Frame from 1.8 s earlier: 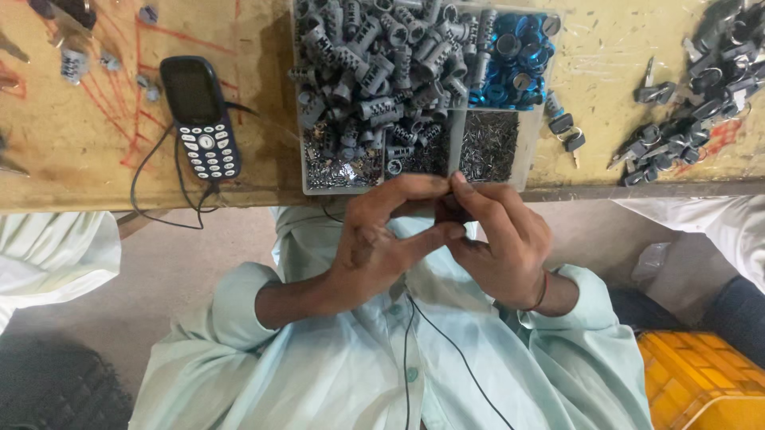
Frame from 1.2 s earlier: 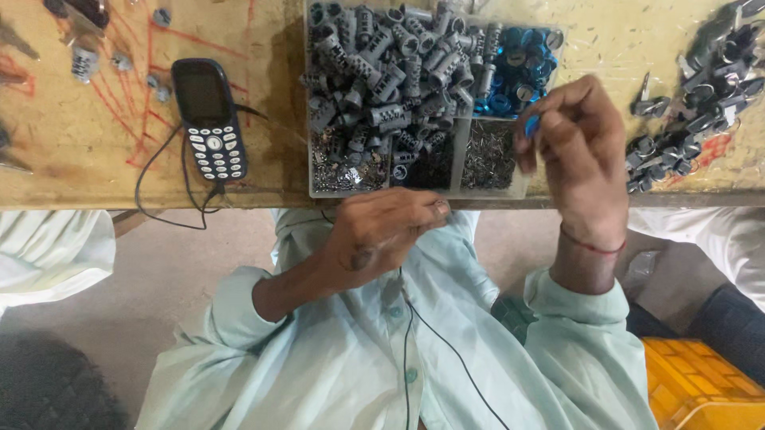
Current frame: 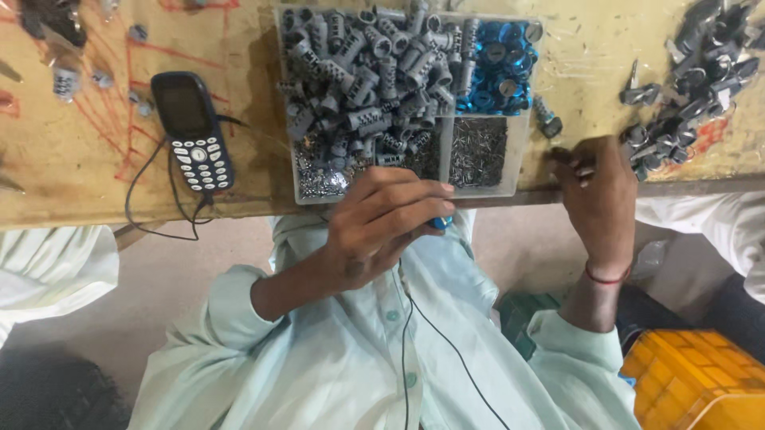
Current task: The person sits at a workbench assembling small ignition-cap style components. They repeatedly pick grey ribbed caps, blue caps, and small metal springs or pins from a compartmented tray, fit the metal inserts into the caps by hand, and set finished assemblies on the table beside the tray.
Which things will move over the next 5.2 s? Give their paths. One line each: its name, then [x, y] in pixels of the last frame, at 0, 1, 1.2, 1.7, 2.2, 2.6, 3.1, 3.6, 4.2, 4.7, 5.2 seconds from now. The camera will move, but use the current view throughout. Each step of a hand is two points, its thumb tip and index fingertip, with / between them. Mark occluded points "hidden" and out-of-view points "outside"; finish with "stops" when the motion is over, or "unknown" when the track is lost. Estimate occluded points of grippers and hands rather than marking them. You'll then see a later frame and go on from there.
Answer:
pair of black-headed keys with lock cylinder: [551, 127] outside hidden hidden hidden hidden hidden hidden hidden hidden hidden
left hand: [440, 229]/[441, 206] [400, 248]/[391, 243] [333, 209]/[337, 183] [333, 215]/[343, 189] [374, 191]/[371, 181] [407, 190]/[415, 181] [418, 195]/[423, 181] [413, 197]/[415, 182] [418, 201]/[424, 185] [415, 213]/[418, 203] [423, 213]/[424, 205]
right hand: [556, 164]/[580, 153] [526, 175]/[585, 85] [437, 177]/[442, 165] [429, 177]/[439, 167] [446, 168]/[444, 161] [450, 173]/[448, 173] [443, 185]/[433, 191] [446, 187]/[445, 175] [439, 201]/[438, 194] [456, 194]/[461, 177] [475, 165]/[484, 158]

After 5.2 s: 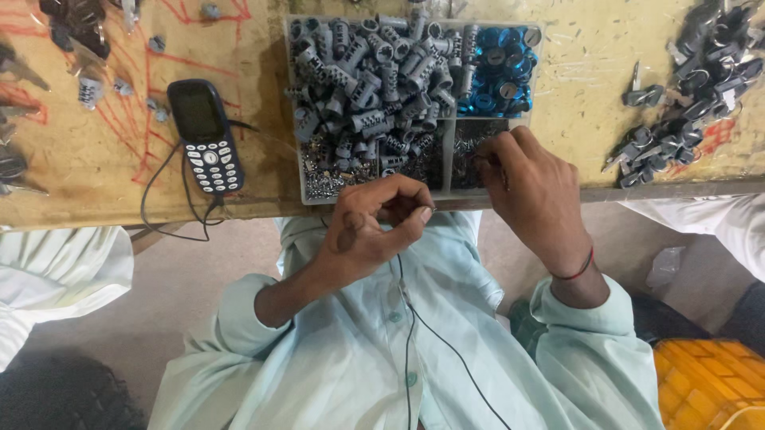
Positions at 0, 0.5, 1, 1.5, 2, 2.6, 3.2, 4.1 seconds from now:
grey ribbed lock cylinder: hidden hidden hidden hidden [455, 194] [443, 209] [441, 201] hidden
left hand: [426, 212]/[427, 205] [435, 213]/[433, 205] [434, 214]/[439, 205] [423, 229]/[424, 220] [430, 214]/[437, 214] [433, 216]/[423, 213] [440, 217]/[432, 195] [447, 238]/[447, 228]
right hand: [478, 166]/[487, 159] [486, 180]/[494, 171] [451, 220]/[456, 210] [441, 207]/[454, 180] [457, 217]/[459, 190] [455, 208]/[447, 199] [451, 208]/[447, 192] [513, 67]/[518, 64]

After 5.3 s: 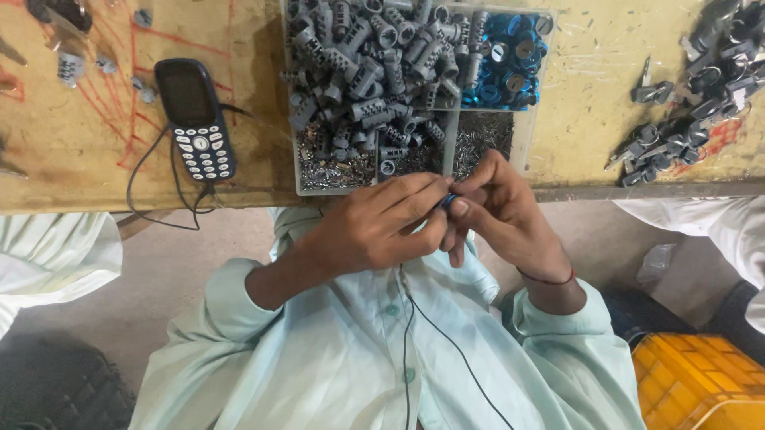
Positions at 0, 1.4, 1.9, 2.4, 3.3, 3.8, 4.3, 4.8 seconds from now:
grey ribbed lock cylinder: [439, 208] [425, 221] hidden hidden [579, 86] stops
blue cap: [449, 203] [436, 219] [445, 230] [444, 223] [580, 99] stops
pair of black-headed keys on ring: hidden [462, 219] [475, 229] [468, 229] [580, 125] stops
left hand: [435, 225]/[432, 216] [422, 226]/[437, 202] [435, 238]/[445, 219] [434, 231]/[456, 204] [326, 201]/[336, 180] [350, 198]/[344, 189] [426, 197]/[436, 178] [415, 184]/[422, 169]
right hand: [459, 201]/[464, 190] [471, 230]/[477, 209] [465, 248]/[472, 173] [468, 239]/[466, 213] [433, 177]/[432, 160] [446, 169]/[444, 158] [454, 191]/[440, 197] [450, 172]/[454, 164]

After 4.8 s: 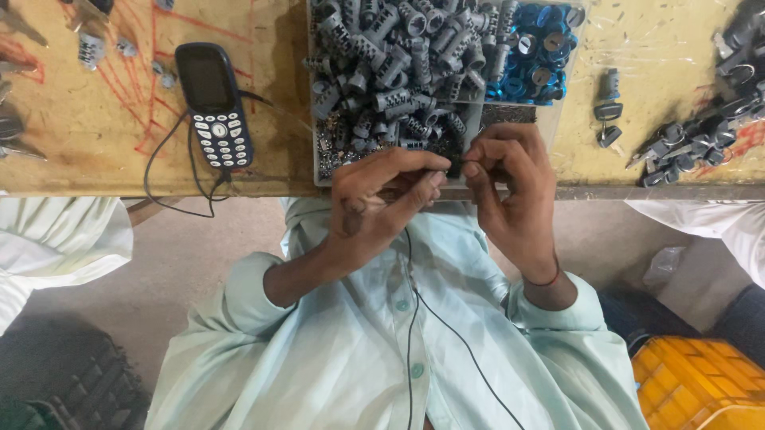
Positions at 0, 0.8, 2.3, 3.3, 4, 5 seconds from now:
grey ribbed lock cylinder: hidden hidden hidden [482, 145] [466, 200] [468, 218]
left hand: [435, 177]/[442, 161] [444, 179]/[454, 161] [447, 203]/[456, 194] [442, 229]/[446, 218] [449, 213]/[441, 209] [450, 224]/[436, 228]
right hand: [470, 166]/[475, 158] [467, 175]/[448, 177] [465, 209]/[477, 201] [473, 160]/[486, 137] [474, 210]/[457, 193] [472, 217]/[473, 200]

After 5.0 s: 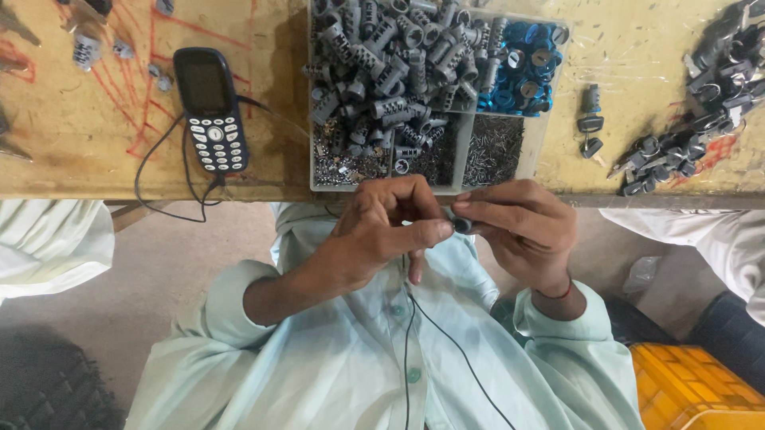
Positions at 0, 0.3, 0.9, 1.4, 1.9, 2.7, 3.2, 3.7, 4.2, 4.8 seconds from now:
grey ribbed lock cylinder: [591, 97] [591, 97] [591, 97] [591, 97] [591, 97] [510, 141] [478, 153] [434, 183] hidden hidden
blue cap: [591, 110] [591, 110] [591, 110] [591, 110] [591, 110] [522, 150] [482, 165] [437, 194] hidden hidden
pair of black-headed keys on ring: [591, 135] [591, 135] [591, 135] [591, 135] [591, 135] [530, 184] [493, 200] [453, 234] hidden hidden
grey ribbed lock cylinder: [460, 223] [459, 215] [457, 211] [454, 209] [453, 211] [451, 215] [441, 219] hidden hidden hidden
blue cap: hidden hidden hidden [465, 207] [449, 217] [465, 216] [456, 218] hidden hidden hidden
left hand: [444, 228]/[430, 233] [445, 215]/[433, 220] [448, 233]/[451, 219] [441, 225]/[441, 221] [446, 229]/[455, 192] [457, 221]/[465, 196] [455, 230]/[457, 202] [445, 255]/[444, 231] [345, 190]/[350, 167] [352, 184]/[343, 178]
right hand: [464, 222]/[466, 205] [470, 214]/[471, 202] [527, 77]/[533, 66] [479, 214]/[480, 194] [456, 221]/[481, 200] [519, 197]/[563, 191] [479, 216]/[515, 212] [442, 274]/[436, 207] [435, 181]/[448, 171] [445, 173]/[446, 168]

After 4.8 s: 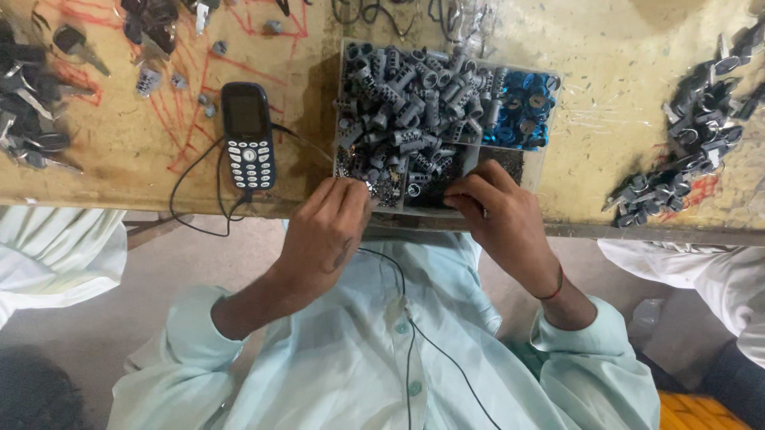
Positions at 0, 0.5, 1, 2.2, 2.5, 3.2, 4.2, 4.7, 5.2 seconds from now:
left hand: [368, 204]/[361, 198] [414, 225]/[420, 216] [447, 218]/[457, 201] [448, 229]/[447, 222] [448, 244]/[452, 242] [434, 256]/[440, 253] [434, 237]/[432, 237] [437, 248]/[424, 249] [438, 237]/[428, 235]
right hand: [452, 199]/[453, 194] [461, 203]/[460, 200] [471, 217]/[463, 218] [484, 228]/[487, 220] [463, 255]/[470, 247] [450, 250]/[453, 234] [456, 243]/[455, 213] [454, 246]/[447, 231] [458, 238]/[449, 225]

